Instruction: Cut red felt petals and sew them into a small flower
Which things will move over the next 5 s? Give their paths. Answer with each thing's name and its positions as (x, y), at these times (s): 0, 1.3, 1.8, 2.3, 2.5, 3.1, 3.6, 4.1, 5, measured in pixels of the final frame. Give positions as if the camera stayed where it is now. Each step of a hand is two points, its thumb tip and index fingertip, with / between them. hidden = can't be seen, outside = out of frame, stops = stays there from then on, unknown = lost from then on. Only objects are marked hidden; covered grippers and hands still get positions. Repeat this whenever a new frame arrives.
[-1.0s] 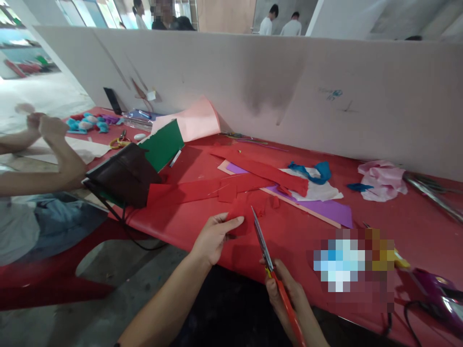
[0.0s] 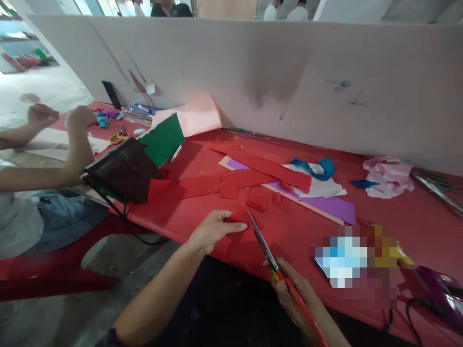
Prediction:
scissors with red and yellow handles: (275, 268) (277, 256) (311, 252) (320, 258) (317, 257) (304, 249) (307, 241) stops
red felt petal: (238, 221) (227, 218) (263, 212) (280, 215) stops
left hand: (248, 227)/(249, 223) (230, 220)/(229, 217) (271, 207)/(266, 203) (276, 208)/(275, 197) (285, 197)/(280, 194) (241, 221)/(240, 208) (236, 224)/(246, 216) (207, 168)/(208, 165) (233, 198)/(235, 198)
right hand: (275, 278)/(265, 265) (275, 257)/(270, 258) (316, 255)/(292, 266) (325, 263)/(306, 281) (319, 260)/(303, 280) (303, 250)/(292, 245) (300, 242)/(294, 256) (303, 241)/(298, 232) (296, 240)/(292, 231)

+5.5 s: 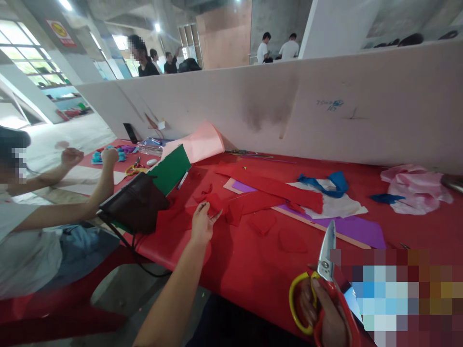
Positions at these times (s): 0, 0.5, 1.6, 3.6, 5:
scissors with red and yellow handles: (324, 273) (324, 274) (310, 265) (288, 314) (282, 310)
red felt petal: (214, 206) (203, 211) (270, 258) (245, 249) (242, 247)
left hand: (211, 202)/(209, 206) (205, 216)/(201, 205) (267, 256)/(267, 247) (259, 248)/(256, 246) (254, 247)/(252, 243)
right hand: (314, 281)/(311, 290) (311, 282)/(311, 292) (302, 273)/(297, 257) (282, 333)/(278, 302) (281, 325)/(269, 296)

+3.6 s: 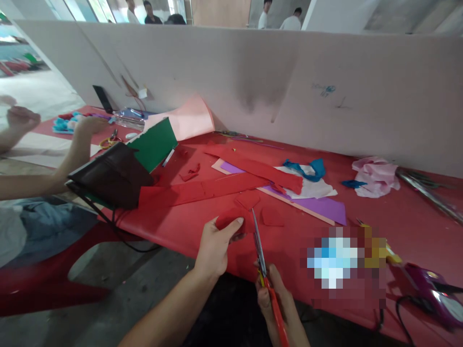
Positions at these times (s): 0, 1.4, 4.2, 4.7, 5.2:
red felt petal: (231, 221) (227, 220) (234, 234) stops
left hand: (244, 219)/(241, 218) (239, 218)/(238, 215) (245, 236)/(244, 233) (243, 234)/(240, 230) (239, 230)/(239, 229)

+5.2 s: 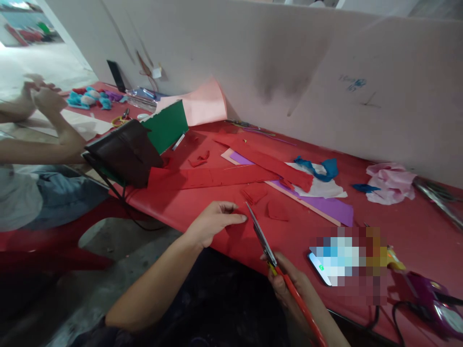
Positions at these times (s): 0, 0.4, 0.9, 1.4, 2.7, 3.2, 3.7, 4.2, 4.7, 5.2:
scissors with red and yellow handles: (273, 261) (273, 259) (278, 248) (310, 251) (312, 240) (312, 239) (313, 238) (313, 240) stops
red felt petal: (239, 219) (237, 216) (231, 211) (262, 212) (253, 190) (215, 164) (212, 157) (237, 182) stops
left hand: (248, 218)/(247, 217) (246, 219)/(246, 215) (236, 211)/(234, 211) (264, 214)/(260, 212) (256, 200)/(257, 192) (224, 171)/(220, 165) (220, 163)/(219, 160) (246, 190)/(240, 188) (276, 207)/(270, 200) (252, 185)/(250, 175)
right hand: (273, 271)/(262, 258) (270, 273)/(263, 260) (277, 253)/(270, 248) (310, 257)/(293, 254) (306, 243)/(292, 236) unknown

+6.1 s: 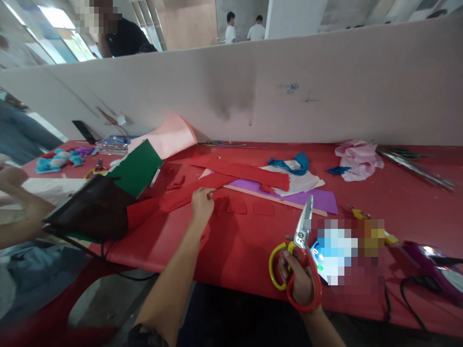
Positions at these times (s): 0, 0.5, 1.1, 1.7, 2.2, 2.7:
scissors with red and yellow handles: (299, 242) (298, 243) (261, 216) (266, 219) (261, 224) hidden
red felt petal: (219, 204) (216, 204) (223, 216) (228, 226) (228, 233) (208, 215)
left hand: (210, 195)/(217, 191) (215, 206)/(215, 198) (227, 218)/(225, 214) (233, 233)/(231, 226) (235, 232)/(235, 226) (216, 209)/(213, 205)
right hand: (284, 250)/(285, 239) (283, 250)/(283, 240) (245, 226)/(253, 212) (244, 233)/(254, 214) (244, 238)/(251, 219) unknown

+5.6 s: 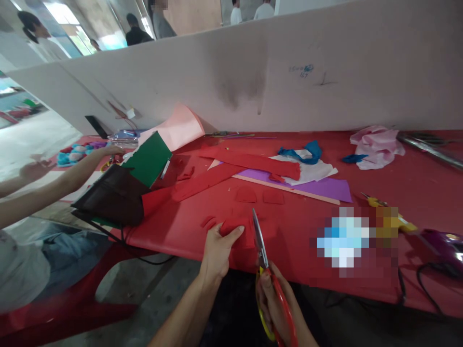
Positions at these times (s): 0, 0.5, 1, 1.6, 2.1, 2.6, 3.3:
scissors with red and yellow handles: (264, 264) (291, 254) (292, 256) (302, 247) (250, 183) (230, 176) hidden
red felt petal: (234, 227) (224, 190) (223, 191) (223, 191) hidden hidden hidden
left hand: (245, 225)/(243, 223) (226, 196)/(229, 190) (210, 214)/(205, 207) (225, 212)/(229, 206) (217, 206)/(221, 204) (213, 213)/(222, 210) (180, 184)/(180, 182)
right hand: (262, 268)/(257, 276) (293, 260)/(280, 255) (293, 262)/(281, 266) (301, 254)/(289, 252) (246, 192)/(250, 184) (229, 186)/(234, 176) unknown

